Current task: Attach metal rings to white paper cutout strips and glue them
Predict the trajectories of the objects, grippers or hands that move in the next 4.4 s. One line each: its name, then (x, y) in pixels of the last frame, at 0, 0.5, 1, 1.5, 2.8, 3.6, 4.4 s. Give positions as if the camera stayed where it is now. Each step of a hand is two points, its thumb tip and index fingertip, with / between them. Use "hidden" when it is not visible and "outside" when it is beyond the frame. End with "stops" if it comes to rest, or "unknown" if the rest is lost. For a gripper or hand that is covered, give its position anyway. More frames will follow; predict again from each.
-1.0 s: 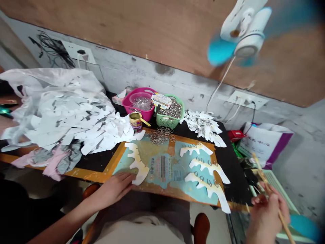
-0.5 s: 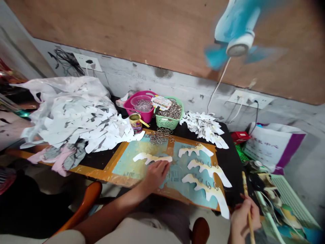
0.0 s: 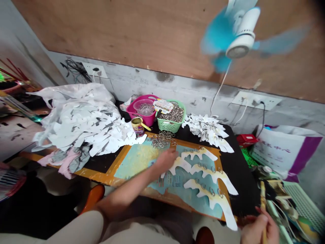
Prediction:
white paper cutout strip: (178, 163) (170, 168) stops
wooden glue brush: (264, 210) (259, 206) (258, 209) hidden (189, 164) (191, 168) (191, 168)
small metal ring: hidden (165, 143) (171, 155) (174, 157) (176, 160) stops
small metal ring: hidden hidden hidden hidden (174, 149) (162, 163) (163, 163)
left hand: (178, 158)/(177, 158) (166, 145)/(167, 146) (172, 158)/(172, 159) (173, 159)/(176, 160) (174, 152)/(177, 152) (160, 161)/(164, 164) (170, 151)/(172, 151)
right hand: (262, 216)/(261, 207) (257, 210)/(255, 202) (256, 210)/(255, 202) unknown

